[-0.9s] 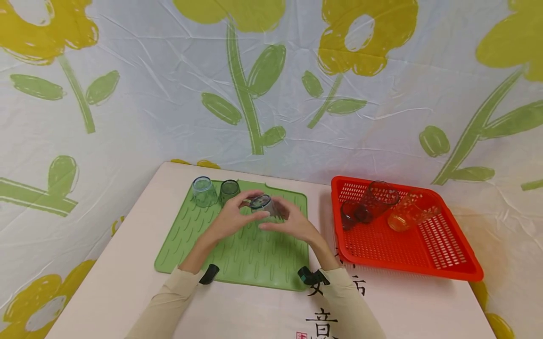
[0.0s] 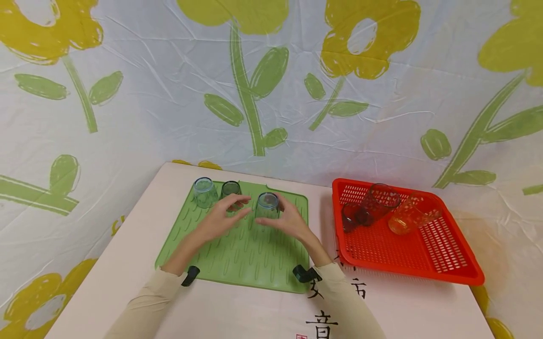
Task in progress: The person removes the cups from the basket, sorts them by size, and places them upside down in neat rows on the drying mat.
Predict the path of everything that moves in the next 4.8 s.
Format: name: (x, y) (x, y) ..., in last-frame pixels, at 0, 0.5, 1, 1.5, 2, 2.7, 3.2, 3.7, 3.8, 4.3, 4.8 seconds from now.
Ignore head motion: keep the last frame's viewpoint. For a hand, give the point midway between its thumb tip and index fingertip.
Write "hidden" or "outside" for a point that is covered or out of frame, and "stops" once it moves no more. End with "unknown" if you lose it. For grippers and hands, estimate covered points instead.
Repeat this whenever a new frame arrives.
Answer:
small blue glass: (267, 206) (269, 199) (268, 195) (262, 198) (258, 199) stops
left hand: (251, 207) (228, 211) (207, 214) (194, 219) (188, 218) stops
right hand: (262, 207) (264, 197) (264, 193) (257, 195) (254, 197) (259, 201) (268, 204) (282, 201) (286, 200) (314, 195) (340, 195)

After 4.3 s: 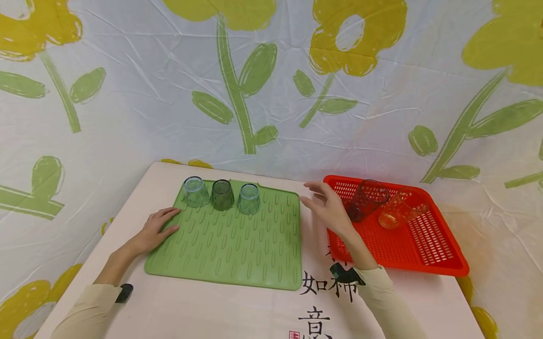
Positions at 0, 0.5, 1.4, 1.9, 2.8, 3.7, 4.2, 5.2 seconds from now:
small dark gray glass: (341, 214) (341, 214) (341, 213) (343, 217) (346, 223) (350, 213) (337, 203) (301, 203)
left hand: (178, 220) (178, 219) (179, 219) (179, 220) (178, 220) (184, 217) (199, 212) (233, 206)
right hand: (305, 193) (330, 192) (337, 209) (339, 219) (342, 225) (345, 206) (332, 196) (298, 197)

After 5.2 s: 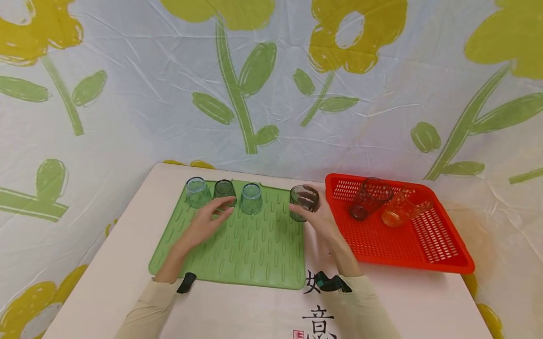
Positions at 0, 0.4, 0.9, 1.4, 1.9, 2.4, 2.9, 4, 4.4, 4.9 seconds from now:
small dark gray glass: (303, 202) (291, 206) (277, 210) (272, 210) (271, 213) (269, 217) (271, 218) (284, 199) stops
left hand: (235, 206) (249, 207) (263, 210) (270, 213) (266, 213) (270, 211) (277, 214) (229, 213) (214, 214) (194, 215)
right hand: (299, 196) (286, 200) (273, 203) (271, 203) (277, 207) (270, 221) (265, 220) (281, 198) stops

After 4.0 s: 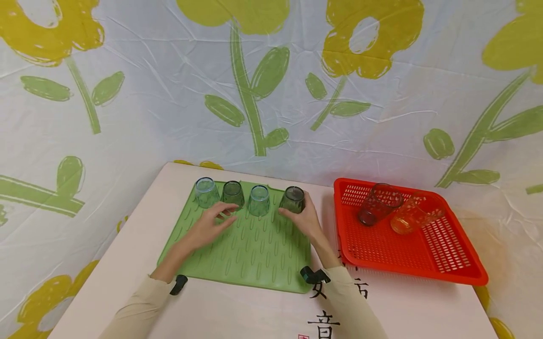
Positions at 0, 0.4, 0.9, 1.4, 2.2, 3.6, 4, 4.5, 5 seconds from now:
left hand: (238, 214) (222, 215) (202, 215) (193, 212) stops
right hand: (289, 200) (289, 199) (289, 200) (289, 200) (295, 197) (353, 182) (374, 181) (383, 189) (386, 198)

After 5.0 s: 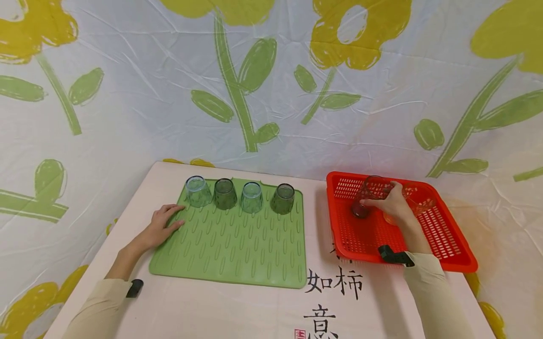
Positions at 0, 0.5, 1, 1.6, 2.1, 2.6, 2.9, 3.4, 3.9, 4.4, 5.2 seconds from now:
tall dark gray glass: (370, 196) (369, 197) (369, 190) (365, 187) (342, 188) (317, 196) (306, 199) (286, 206) (266, 209) (259, 211) (247, 219)
left hand: (183, 215) (183, 215) (183, 215) (185, 215) (189, 212) (203, 208) (212, 208) (231, 206) (251, 209) (258, 219) (238, 206)
right hand: (378, 191) (371, 190) (375, 179) (371, 174) (351, 175) (326, 184) (313, 187) (295, 193) (273, 198) (272, 201) (259, 221)

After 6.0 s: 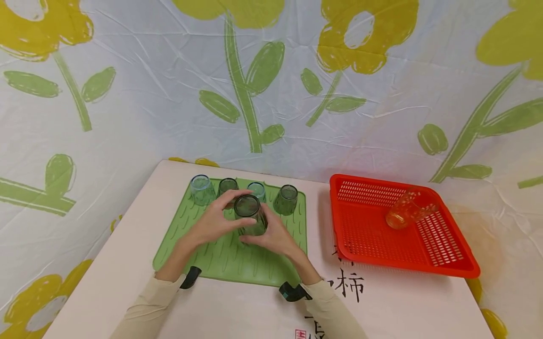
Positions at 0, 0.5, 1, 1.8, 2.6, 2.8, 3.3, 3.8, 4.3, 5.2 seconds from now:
tall dark gray glass: (249, 216) (244, 214) (233, 216) (219, 228) stops
left hand: (253, 208) (228, 203) (204, 204) (182, 209) (186, 215) stops
right hand: (245, 221) (239, 216) (231, 217) (212, 229) (212, 232) (213, 231) (222, 229) (239, 226) (268, 216) (332, 195)

